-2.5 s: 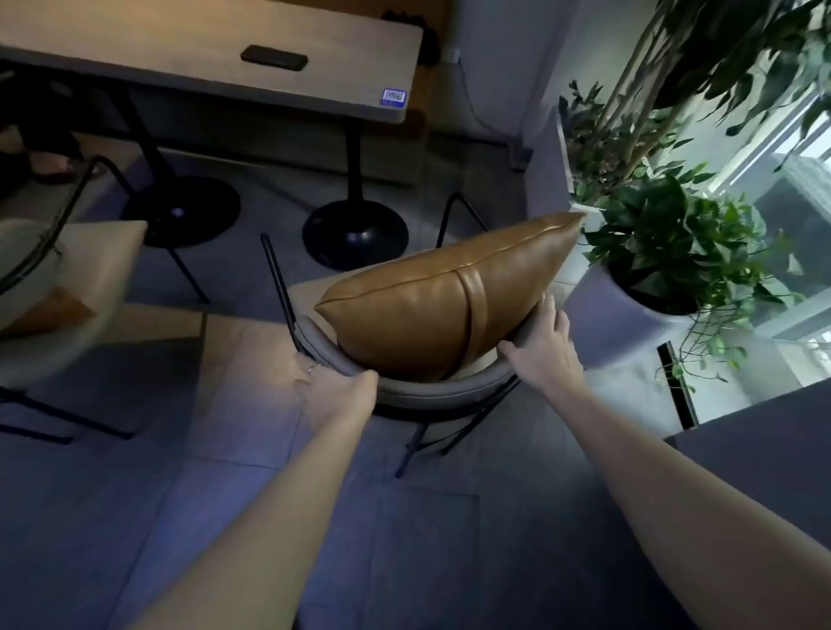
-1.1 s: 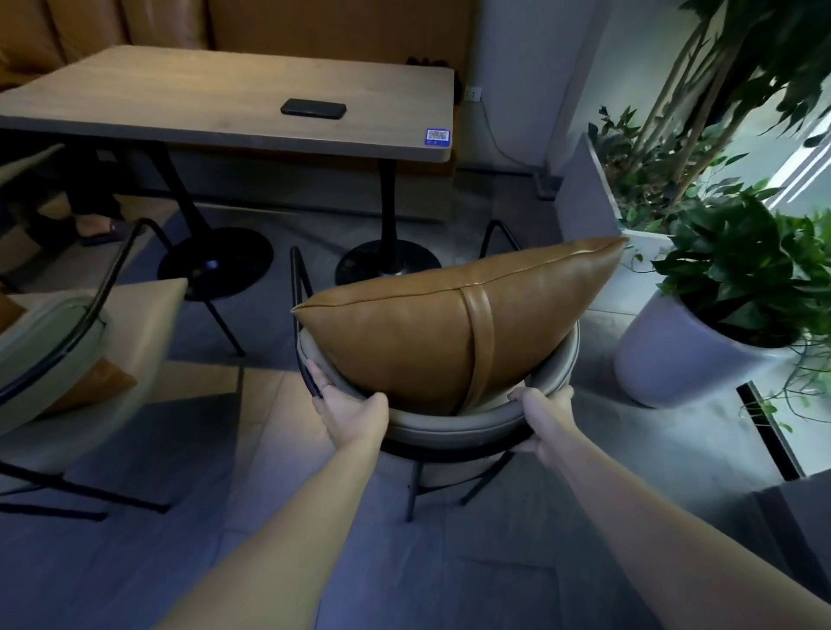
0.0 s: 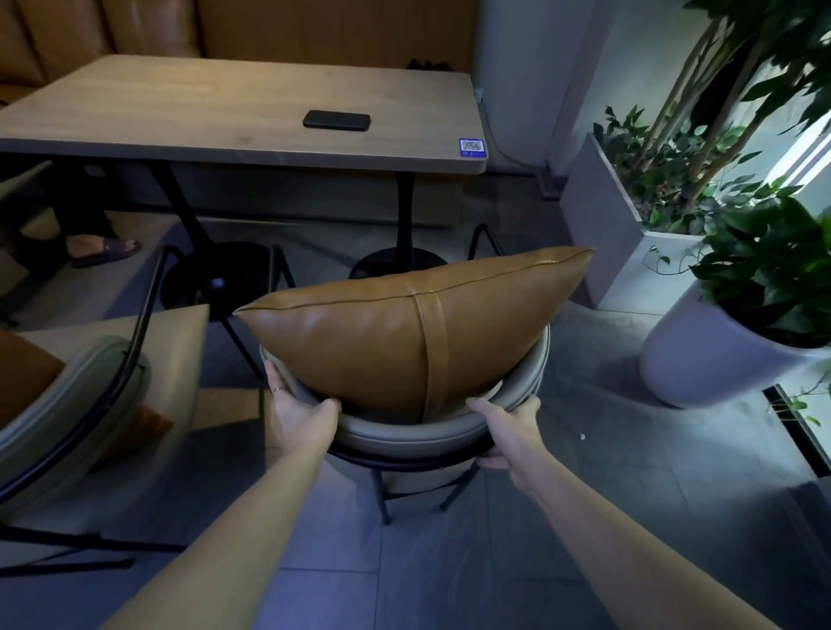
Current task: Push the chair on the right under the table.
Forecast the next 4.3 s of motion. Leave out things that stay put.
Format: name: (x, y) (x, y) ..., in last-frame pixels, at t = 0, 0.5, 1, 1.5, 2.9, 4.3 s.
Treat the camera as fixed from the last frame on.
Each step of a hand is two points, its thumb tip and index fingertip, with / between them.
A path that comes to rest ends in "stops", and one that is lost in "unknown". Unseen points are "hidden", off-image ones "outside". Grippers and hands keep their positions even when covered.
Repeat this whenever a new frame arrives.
grey chair with strapped brown cushion: (405, 396) (397, 387) (417, 378) (402, 357) (387, 287) (377, 280)
left hand: (331, 405)/(261, 356) (320, 389)/(258, 337) (341, 376)/(278, 326) (323, 348)/(269, 307) (307, 260)/(277, 230) (332, 261)/(310, 253)
right hand: (468, 400)/(515, 392) (476, 388)/(511, 375) (492, 381)/(523, 369) (465, 345)/(508, 348) (461, 266)/(493, 265) (442, 265)/(490, 250)

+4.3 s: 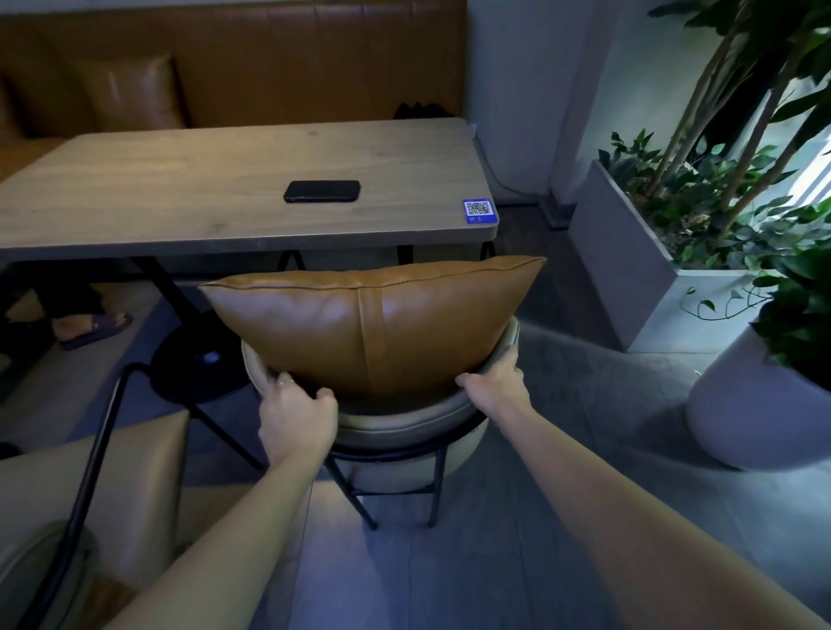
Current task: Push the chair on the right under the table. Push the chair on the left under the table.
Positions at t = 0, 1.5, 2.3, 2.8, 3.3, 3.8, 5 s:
grey chair with strapped brown cushion: (380, 387) (384, 388) (423, 383) stops
grey chair with plain brown cushion: (71, 533) (71, 533) (71, 533) (71, 533) (71, 533) (105, 595) (129, 575)
left hand: (319, 391)/(292, 378) (392, 431)/(375, 420) (192, 350)/(198, 327) unknown
right hand: (459, 374)/(516, 345) (437, 390)/(490, 351) (289, 337)/(337, 324) outside outside outside outside

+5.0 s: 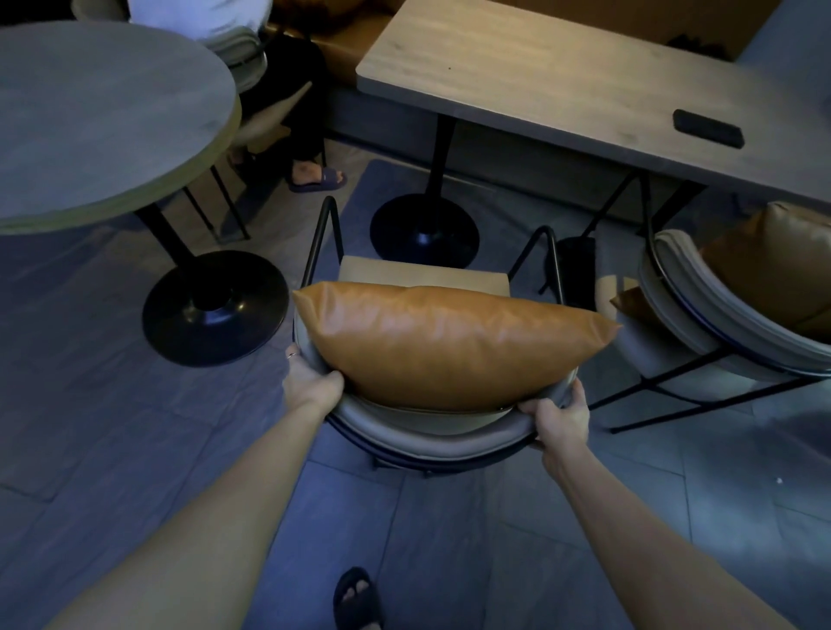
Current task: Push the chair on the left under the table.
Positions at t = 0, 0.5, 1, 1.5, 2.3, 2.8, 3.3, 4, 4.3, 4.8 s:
grey chair with plain brown cushion: (435, 390) (420, 357) (425, 316) (404, 301) (407, 289) (414, 279) (415, 278) (421, 277) (429, 277) (442, 281)
left hand: (334, 379)/(307, 345) (307, 315)/(288, 284) (314, 252)/(297, 231) (315, 228)/(295, 210) (316, 219)/(292, 191) (323, 205)/(301, 180) (325, 200)/(300, 172) (322, 199)/(297, 170) (328, 199)/(303, 169) (334, 199)/(309, 169)
right hand: (522, 405)/(567, 373) (475, 352)/(524, 326) (460, 294)/(505, 277) (457, 271)/(505, 262) (459, 263)/(507, 252) (459, 256)/(496, 251) (463, 256)/(501, 250) (465, 256)/(504, 250) (472, 254)/(508, 247) (476, 252)/(510, 246)

